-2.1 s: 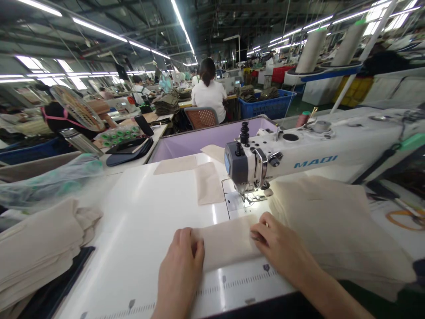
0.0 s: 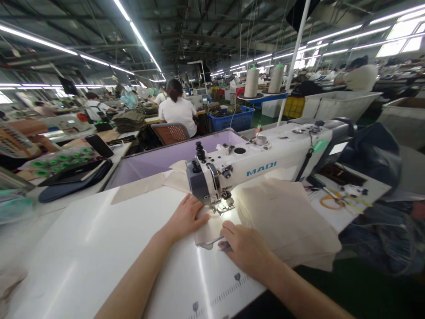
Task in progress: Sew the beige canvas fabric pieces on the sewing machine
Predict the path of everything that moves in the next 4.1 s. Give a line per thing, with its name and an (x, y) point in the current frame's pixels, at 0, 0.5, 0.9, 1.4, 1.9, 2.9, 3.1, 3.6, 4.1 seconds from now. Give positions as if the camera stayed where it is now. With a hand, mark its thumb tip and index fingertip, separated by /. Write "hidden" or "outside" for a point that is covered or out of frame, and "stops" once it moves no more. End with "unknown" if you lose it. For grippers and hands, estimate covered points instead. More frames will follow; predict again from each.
beige canvas fabric piece: (204, 221) (203, 216) (202, 206) (199, 201) (199, 201) (179, 248) stops
small metal thread snips: (224, 245) (226, 246) (222, 233) (223, 232) (224, 234) (223, 239) (224, 243) (227, 249) (227, 244)
left hand: (208, 214)/(207, 211) (215, 247)/(224, 234) (209, 233)/(219, 223) (207, 223)/(214, 212) (207, 222)/(215, 212) (209, 231)/(220, 222) (212, 229)/(219, 228) (215, 230)/(222, 224) (217, 232)/(220, 219)
right hand: (223, 245)/(224, 242) (227, 244)/(223, 240) (223, 231)/(220, 226) (222, 232)/(222, 229) (223, 233)/(222, 230) (223, 239)/(217, 234) (219, 246)/(216, 237) (224, 248)/(216, 239) (228, 239)/(226, 243)

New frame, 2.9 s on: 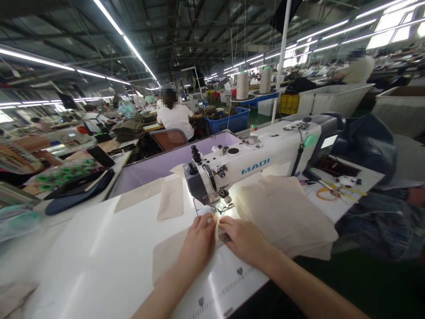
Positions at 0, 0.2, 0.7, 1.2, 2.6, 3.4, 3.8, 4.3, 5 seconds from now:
beige canvas fabric piece: (183, 248) (182, 247) (184, 249) (184, 248) (189, 244) (182, 223) (182, 223) (181, 222) (180, 234)
small metal thread snips: (224, 237) (226, 240) (229, 246) (229, 242) (234, 247) (228, 229) (228, 231) (229, 232) (235, 236)
left hand: (211, 230)/(221, 222) (214, 228)/(220, 227) (216, 229)/(223, 223) (219, 231)/(221, 218) (222, 249)/(228, 235) (213, 224)/(220, 216) (213, 224)/(220, 215) (212, 221)/(218, 214) (208, 227)/(215, 222)
right hand: (225, 237)/(219, 233) (221, 244)/(218, 236) (226, 246)/(218, 238) (229, 237)/(228, 240) (238, 247)/(224, 240) (228, 230)/(220, 229) (230, 233)/(221, 232) (230, 233)/(220, 231) (236, 234)/(229, 232)

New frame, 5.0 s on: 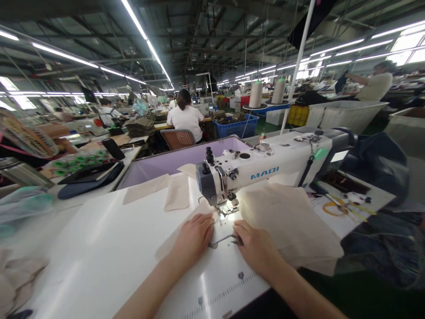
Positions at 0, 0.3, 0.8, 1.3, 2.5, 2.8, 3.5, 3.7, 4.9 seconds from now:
beige canvas fabric piece: (185, 230) (195, 248) (211, 252) (198, 256) (189, 235) (188, 234) (190, 227) (188, 221) (214, 263)
small metal thread snips: (237, 239) (239, 242) (246, 233) (237, 234) (228, 238) (228, 238) (228, 238) (226, 230) (231, 236)
left hand: (212, 227)/(219, 223) (204, 241)/(217, 234) (191, 241)/(182, 248) (216, 243)/(222, 233) (217, 232)/(225, 218) (218, 231)/(225, 217) (221, 240)/(227, 233) (218, 230)/(223, 228) (214, 234)/(220, 234)
right hand: (239, 237)/(232, 235) (240, 238)/(234, 237) (238, 232)/(234, 221) (236, 238)/(232, 227) (232, 234)/(224, 233) (231, 235)/(224, 232) (232, 234)/(226, 235) (229, 227)/(222, 228) (234, 237)/(224, 231)

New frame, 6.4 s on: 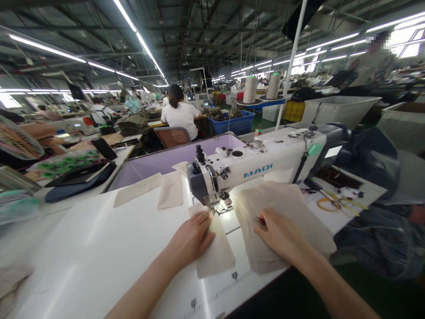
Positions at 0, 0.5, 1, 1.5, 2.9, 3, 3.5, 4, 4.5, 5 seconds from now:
beige canvas fabric piece: (211, 244) (197, 221) (182, 212) stops
beige canvas fabric piece: (287, 217) (285, 216) (243, 255) (213, 270) (198, 250) (198, 250) (199, 253) (200, 251) (202, 255) (204, 254)
small metal thread snips: (262, 222) (277, 213) (238, 282) (251, 283) (231, 240) stops
left hand: (212, 231)/(215, 222) (209, 242)/(213, 223) (217, 276)/(237, 260) (190, 293)/(202, 270) unknown
right hand: (258, 224)/(260, 224) (263, 212)/(270, 222) (228, 284)/(230, 288) (246, 286)/(238, 293) (229, 243)/(222, 242) (229, 244)/(222, 242) (229, 244)/(221, 240) (230, 244)/(221, 238) (231, 241)/(226, 242) (231, 241)/(227, 243)

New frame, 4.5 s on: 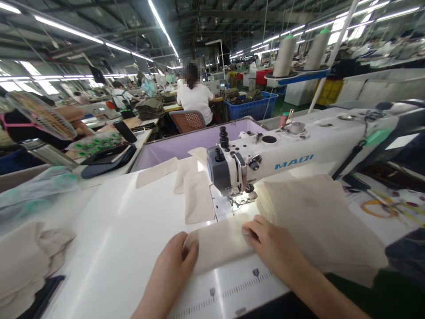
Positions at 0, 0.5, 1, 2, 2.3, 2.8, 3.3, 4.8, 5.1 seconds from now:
beige canvas fabric piece: (220, 243) (222, 242) (223, 242) (221, 208) (221, 207) (221, 204) (220, 201) (214, 187) (194, 209)
small metal thread snips: (250, 233) (253, 233) (249, 234) (239, 238) (239, 237) (239, 232) (242, 235) (240, 230) (243, 229)
left hand: (195, 240)/(189, 255) (195, 242)/(191, 254) (195, 245)/(203, 233) (227, 205)/(227, 192) (227, 204)/(227, 193) (227, 201)/(226, 194) (231, 233)/(241, 222) (225, 211)/(232, 201) (225, 213)/(231, 211)
right hand: (251, 233)/(245, 233) (251, 233)/(245, 234) (256, 237)/(246, 234) (241, 236)/(236, 228) (239, 235)/(236, 230) (239, 231)/(238, 228) (243, 235)/(235, 224) (243, 229)/(236, 223) (245, 230)/(237, 222)

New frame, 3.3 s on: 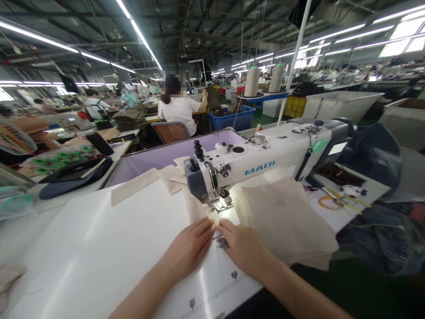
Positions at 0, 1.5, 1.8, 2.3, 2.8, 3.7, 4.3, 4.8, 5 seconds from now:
beige canvas fabric piece: (201, 210) (195, 197) (174, 221) (178, 246) (178, 245) (181, 241) (177, 223) (176, 219) (176, 219)
small metal thread snips: (222, 242) (221, 237) (223, 236) (223, 237) (222, 236) (226, 246) (221, 232) stops
left hand: (212, 241)/(221, 229) (206, 220)/(213, 210) (206, 221)/(212, 219) (208, 231)/(215, 217) (207, 230)/(215, 216) (211, 250)/(224, 234) (207, 226)/(216, 218) (205, 220)/(214, 212) (203, 219)/(213, 212)
right hand: (224, 242)/(217, 232) (223, 235)/(217, 231) (225, 236)/(218, 230) (221, 238)/(218, 234) (223, 237)/(216, 230) (227, 245)/(221, 239) (221, 231)/(218, 227) (222, 234)/(220, 230) (222, 234)/(219, 230)

